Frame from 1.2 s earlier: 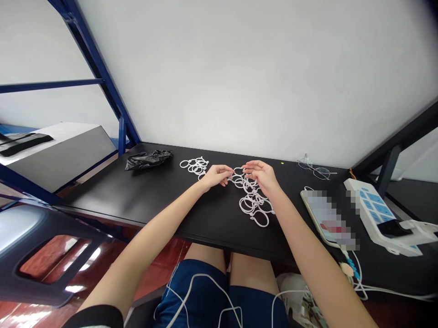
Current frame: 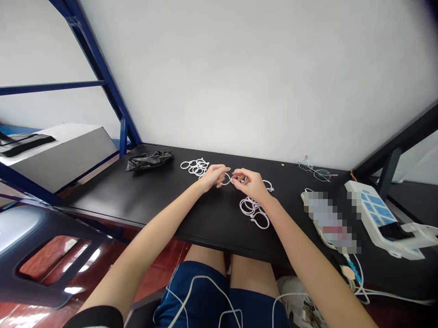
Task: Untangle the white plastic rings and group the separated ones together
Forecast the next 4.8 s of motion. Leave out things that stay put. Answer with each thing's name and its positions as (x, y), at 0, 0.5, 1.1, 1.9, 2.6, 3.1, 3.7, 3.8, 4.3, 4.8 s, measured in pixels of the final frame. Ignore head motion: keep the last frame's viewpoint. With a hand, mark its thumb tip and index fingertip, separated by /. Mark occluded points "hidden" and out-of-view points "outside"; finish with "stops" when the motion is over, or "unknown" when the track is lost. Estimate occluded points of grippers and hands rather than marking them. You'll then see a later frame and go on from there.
left hand: (233, 169)/(219, 172) (232, 167)/(228, 172) (237, 177)/(238, 169) (238, 186)/(238, 175) (237, 180)/(237, 172) (239, 184)/(237, 176) (239, 184)/(238, 176) (239, 184)/(238, 176) stops
right hand: (234, 179)/(232, 176) (232, 180)/(230, 181) (240, 170)/(237, 170) (234, 176)/(234, 175) stops

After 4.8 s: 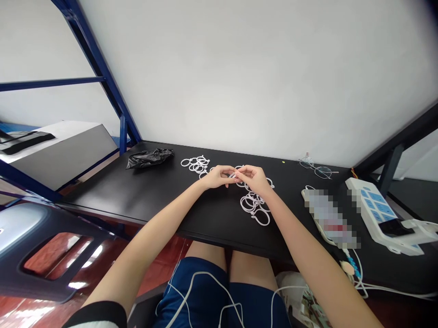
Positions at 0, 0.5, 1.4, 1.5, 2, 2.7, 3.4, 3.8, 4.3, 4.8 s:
left hand: (239, 181)/(241, 176) (239, 181)/(240, 176) (238, 181)/(239, 175) (238, 182)/(238, 176) (238, 182)/(236, 174) (226, 173)/(220, 176) (226, 173)/(224, 174) (229, 176)/(228, 178) (230, 177)/(230, 174) (235, 182)/(237, 168)
right hand: (235, 173)/(236, 174) (235, 173)/(235, 175) (234, 173)/(234, 175) (234, 173)/(234, 174) (235, 173)/(236, 174) (242, 166)/(243, 169) (236, 180)/(236, 178) (237, 180)/(236, 178) (240, 174)/(239, 173) (239, 178)/(237, 181)

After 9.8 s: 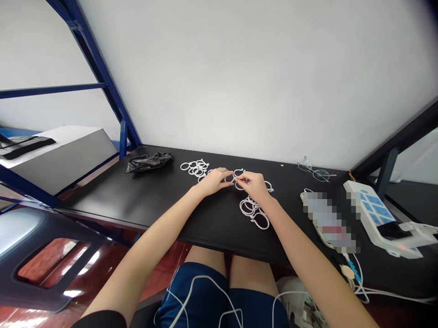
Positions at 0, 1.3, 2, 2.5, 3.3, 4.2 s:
white plastic ring: (229, 179) (225, 177) (222, 176) (211, 173) stops
white plastic ring: hidden hidden (250, 177) (242, 178) (239, 175) (238, 178)
left hand: (234, 184)/(236, 175) (227, 179)/(228, 174) (229, 178)/(232, 172) (241, 184)/(238, 181) (241, 184)/(239, 180) (243, 185)/(246, 174)
right hand: (236, 179)/(236, 182) (238, 185)/(232, 180) (254, 170)/(252, 165) (241, 171)/(243, 166) (239, 171)/(242, 171) (236, 178)/(233, 175)

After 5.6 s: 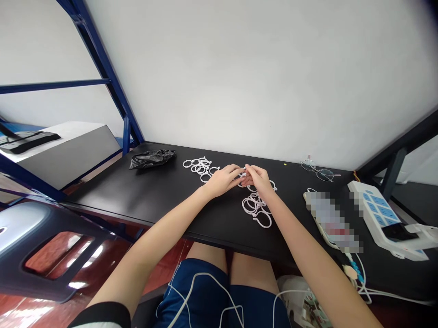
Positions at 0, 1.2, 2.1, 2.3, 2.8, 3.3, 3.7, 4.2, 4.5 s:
left hand: (244, 179)/(244, 171) (241, 178)/(239, 183) (235, 175)/(232, 184) stops
right hand: (245, 163)/(246, 173) (240, 173)/(245, 189) (241, 172)/(243, 186) (247, 167)/(246, 183) (239, 174)/(244, 187) (235, 176)/(244, 191) stops

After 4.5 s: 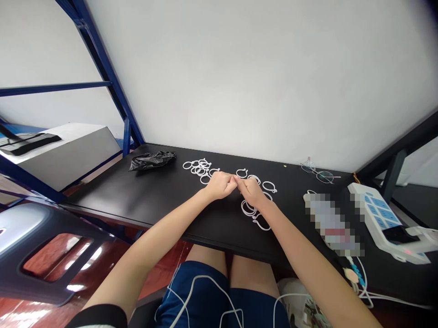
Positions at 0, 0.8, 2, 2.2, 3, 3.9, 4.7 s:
white plastic ring: hidden (235, 177) (225, 176) (225, 176) (225, 177) hidden hidden
white plastic ring: hidden (240, 184) (238, 181) (240, 180) (252, 170) (240, 179) (235, 177)
left hand: (234, 179)/(229, 188) (231, 174)/(228, 183) (230, 179)/(223, 173) (230, 179)/(224, 173) (230, 179)/(224, 174) (244, 186)/(244, 174) (236, 182)/(235, 174)
right hand: (236, 178)/(242, 194) (239, 174)/(247, 188) (240, 177)/(238, 183) (244, 176)/(242, 179) (255, 168)/(255, 168) (238, 175)/(240, 175) (251, 176)/(247, 170)

